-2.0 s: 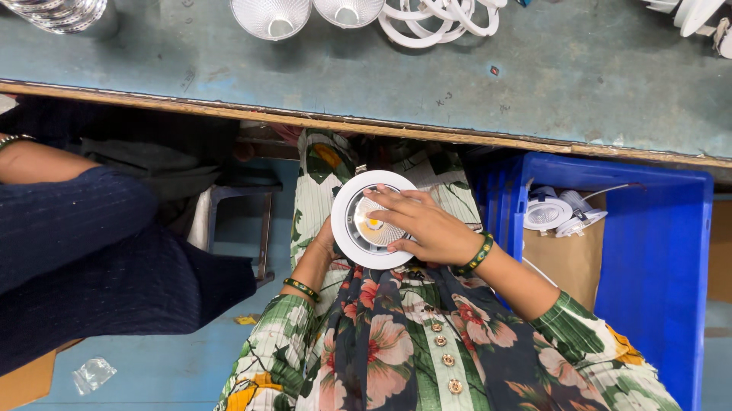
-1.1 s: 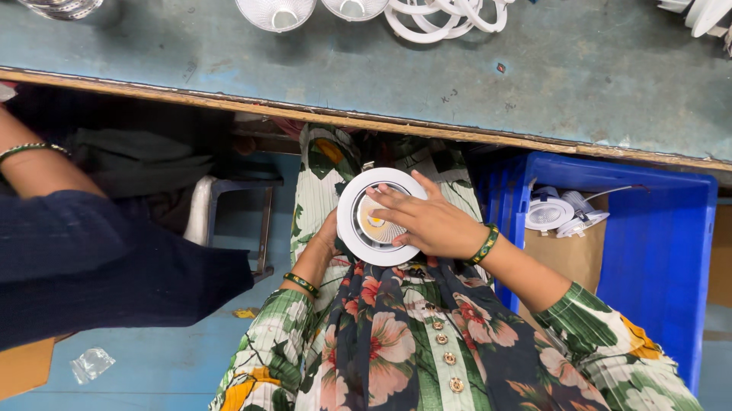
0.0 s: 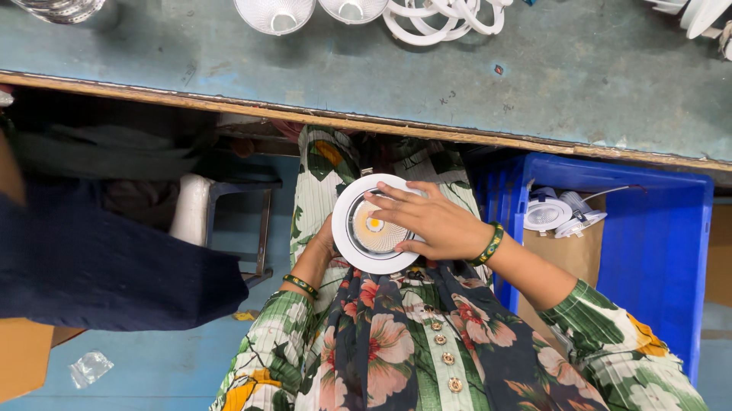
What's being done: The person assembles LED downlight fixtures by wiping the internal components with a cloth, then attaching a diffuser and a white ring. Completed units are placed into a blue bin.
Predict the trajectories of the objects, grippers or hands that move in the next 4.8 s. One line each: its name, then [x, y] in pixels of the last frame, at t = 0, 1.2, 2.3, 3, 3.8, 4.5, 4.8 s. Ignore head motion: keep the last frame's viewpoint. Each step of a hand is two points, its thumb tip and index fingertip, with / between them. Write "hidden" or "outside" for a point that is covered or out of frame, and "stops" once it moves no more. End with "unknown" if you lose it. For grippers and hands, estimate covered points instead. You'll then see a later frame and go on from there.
white LED downlight with reflector: [380, 224] [366, 222] [356, 220] [364, 221] [378, 211] [411, 209] [414, 218]
white plastic ring: hidden outside [572, 78] [551, 80] [492, 222] [517, 178] [530, 171]
white plastic ring: hidden outside [478, 34] stops
left hand: [357, 199]/[381, 204] [346, 196]/[366, 199] [347, 198]/[365, 201] [349, 193]/[365, 195] [350, 198]/[369, 192] [365, 206]/[383, 199] [364, 216]/[390, 213]
right hand: [398, 250]/[373, 214] outside [537, 90]/[552, 77] [530, 121]/[551, 51] [531, 234]/[473, 186] [564, 189]/[508, 145] [579, 190]/[517, 133]

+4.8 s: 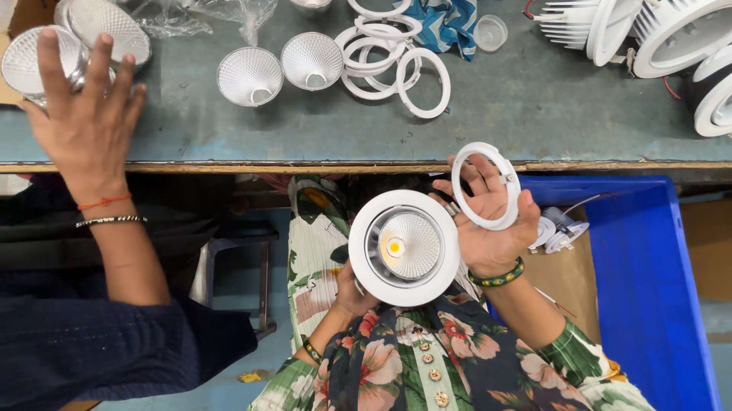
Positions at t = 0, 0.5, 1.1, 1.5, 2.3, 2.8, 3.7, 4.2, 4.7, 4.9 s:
white LED downlight with reflector: [404, 248] [404, 274] [395, 262] [398, 266] [400, 271] [390, 272] [396, 273] stops
white plastic ring: [486, 186] [452, 197] [455, 237] [422, 244] [467, 228] [483, 113] stops
left hand: [357, 251]/[381, 246] [363, 261]/[384, 256] [361, 256]/[387, 253] [363, 258]/[386, 254] [365, 258]/[391, 256] [365, 279]/[382, 282] [370, 270]/[393, 268] [368, 265]/[392, 262] [365, 262]/[393, 261] [365, 259]/[392, 258]
right hand: [529, 196]/[472, 157] [489, 210]/[435, 166] [495, 253]/[426, 208] [452, 253]/[393, 222] [496, 260]/[449, 192] [463, 139]/[496, 78] [405, 312]/[396, 284] [405, 303]/[405, 263] [411, 304]/[401, 260] [410, 300]/[399, 256]

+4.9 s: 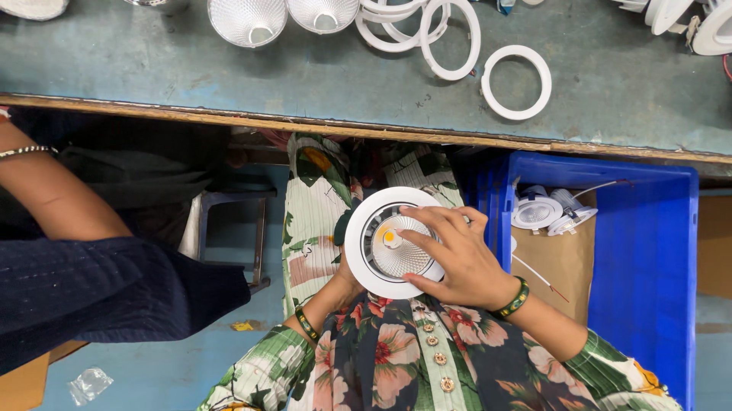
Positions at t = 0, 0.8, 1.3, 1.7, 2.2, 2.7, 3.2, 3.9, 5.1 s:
white LED downlight with reflector: [399, 243] [401, 241] [402, 242] [402, 243] [401, 241] [401, 242] [402, 241] [391, 243] [394, 214]
white plastic ring: [516, 82] [516, 82] [516, 82] [516, 82] [516, 82] [516, 82] [516, 82] [513, 82] [394, 220]
left hand: [363, 228]/[391, 228] [364, 225]/[394, 226] [370, 226]/[397, 226] [368, 224]/[398, 225] [365, 226]/[395, 227] [365, 227]/[395, 228] [367, 226]/[394, 226] [360, 233]/[383, 234] [362, 206]/[393, 194]
right hand: [407, 279]/[399, 233] [397, 278]/[401, 222] [393, 279]/[400, 227] [395, 282]/[402, 229] [399, 278]/[401, 228] [398, 279]/[400, 236] [398, 278]/[392, 252] [485, 118]/[529, 61] [377, 256]/[399, 187]

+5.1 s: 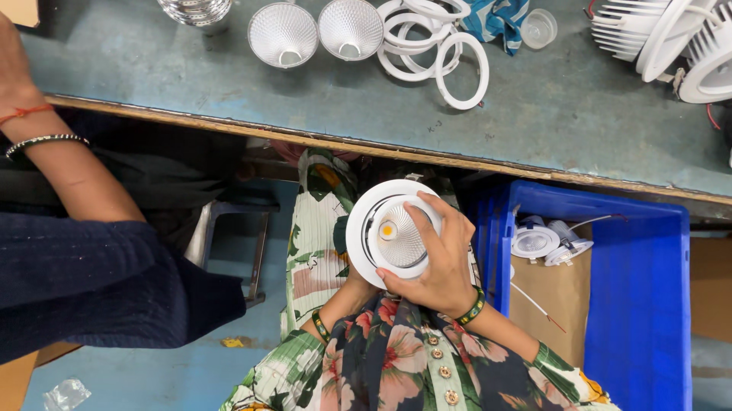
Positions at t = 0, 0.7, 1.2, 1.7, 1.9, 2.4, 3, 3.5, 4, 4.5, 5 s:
white LED downlight with reflector: [398, 234] [400, 236] [399, 239] [400, 241] [401, 242] [399, 243] [412, 232] [425, 239] [422, 234] [438, 273] [554, 298]
white plastic ring: [405, 235] [405, 236] [407, 237] [407, 240] [407, 240] [404, 240] [411, 231] [431, 239] [435, 234] [425, 273] [536, 296]
dark green cloth: [341, 234] [342, 235] [339, 236] [340, 237] [341, 237] [339, 237] [351, 226] [360, 231] [358, 226] [373, 227] [382, 249]
left hand: [368, 225]/[398, 215] [367, 226]/[400, 218] [369, 228]/[397, 219] [375, 232]/[399, 223] [373, 233]/[398, 224] [378, 238]/[395, 221] [379, 222]/[401, 219] [387, 219]/[409, 207] [369, 221]/[403, 208] [393, 229]/[420, 236] [398, 228]/[409, 240]
right hand: [383, 272]/[409, 206] [378, 267]/[416, 198] [374, 267]/[418, 199] [376, 273]/[402, 208] [374, 273]/[400, 209] [369, 271]/[393, 205] [569, 292]/[532, 180] [372, 243]/[422, 172] [370, 244]/[408, 173] [441, 248]/[441, 239] [528, 302]/[543, 282]

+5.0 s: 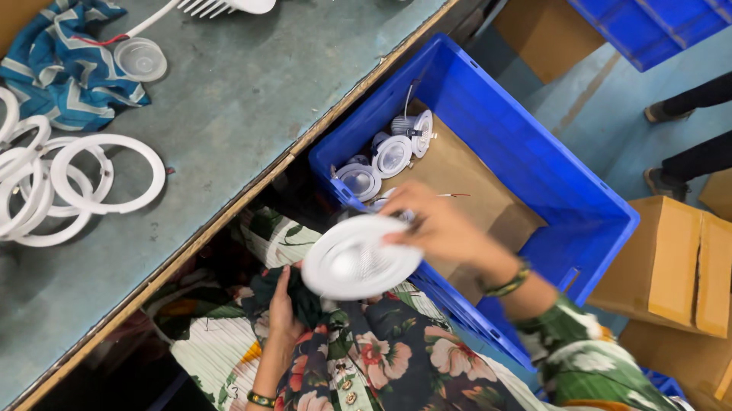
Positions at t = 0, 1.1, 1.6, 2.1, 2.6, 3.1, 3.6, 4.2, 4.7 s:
white LED downlight with reflector: [363, 257] [419, 176] [408, 176] [400, 169] [403, 186] stops
white plastic ring: [363, 258] [420, 183] [410, 180] [404, 169] [409, 182] stops
dark green cloth: [292, 295] [328, 269] [334, 260] [328, 272] [263, 309] [262, 302] [268, 307] [263, 287] [143, 42]
white finned LED downlight housing: [234, 5] [234, 5] [234, 5] [234, 5] [234, 5] outside [343, 155] [331, 258] [326, 259]
left hand: [284, 268]/[305, 262] [346, 257]/[340, 263] [349, 248]/[348, 256] [322, 248]/[326, 249] [253, 300]/[257, 289] [252, 289]/[253, 278] [254, 301]/[263, 287] [263, 289]/[264, 276] [164, 77]/[141, 47]
right hand: [385, 245]/[381, 218] [412, 167]/[410, 161] [402, 182]/[397, 166] [378, 169]/[379, 159] [286, 66]/[294, 41] outside [393, 157]/[381, 146] [374, 240]/[358, 243] [373, 269]/[353, 249]

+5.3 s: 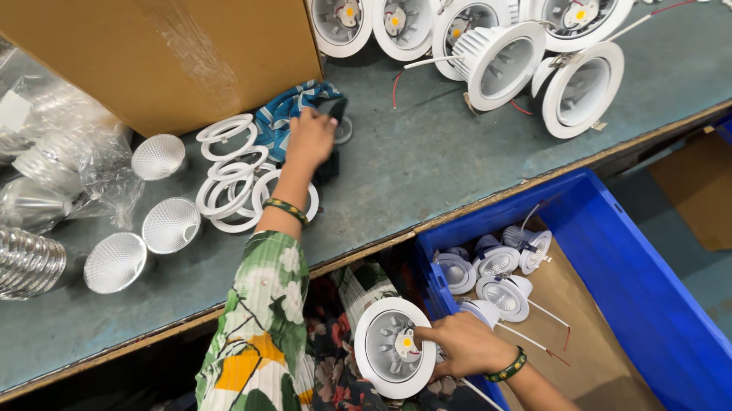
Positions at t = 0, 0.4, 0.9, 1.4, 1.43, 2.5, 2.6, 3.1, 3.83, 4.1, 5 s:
dark green cloth: [329, 131] [306, 141] [380, 331] [408, 344] [408, 344] [418, 352] [393, 357] [328, 342] [357, 361] stops
left hand: [339, 119]/[334, 119] [297, 102]/[304, 110] [387, 340]/[381, 329] [397, 366]/[409, 345] [397, 365]/[409, 344] [402, 368]/[408, 364] [394, 357]/[402, 355] [339, 340]/[338, 336] [427, 406]/[403, 376] [428, 393]/[403, 374] [425, 400]/[404, 378]
right hand: [431, 381]/[421, 346] [430, 382]/[426, 340] [417, 349]/[405, 304] [423, 346]/[407, 317] [423, 345]/[407, 316] [432, 346]/[413, 316] [431, 350]/[412, 317] [437, 343]/[419, 313] [434, 351]/[415, 315] [431, 355]/[411, 319] [431, 360]/[409, 322]

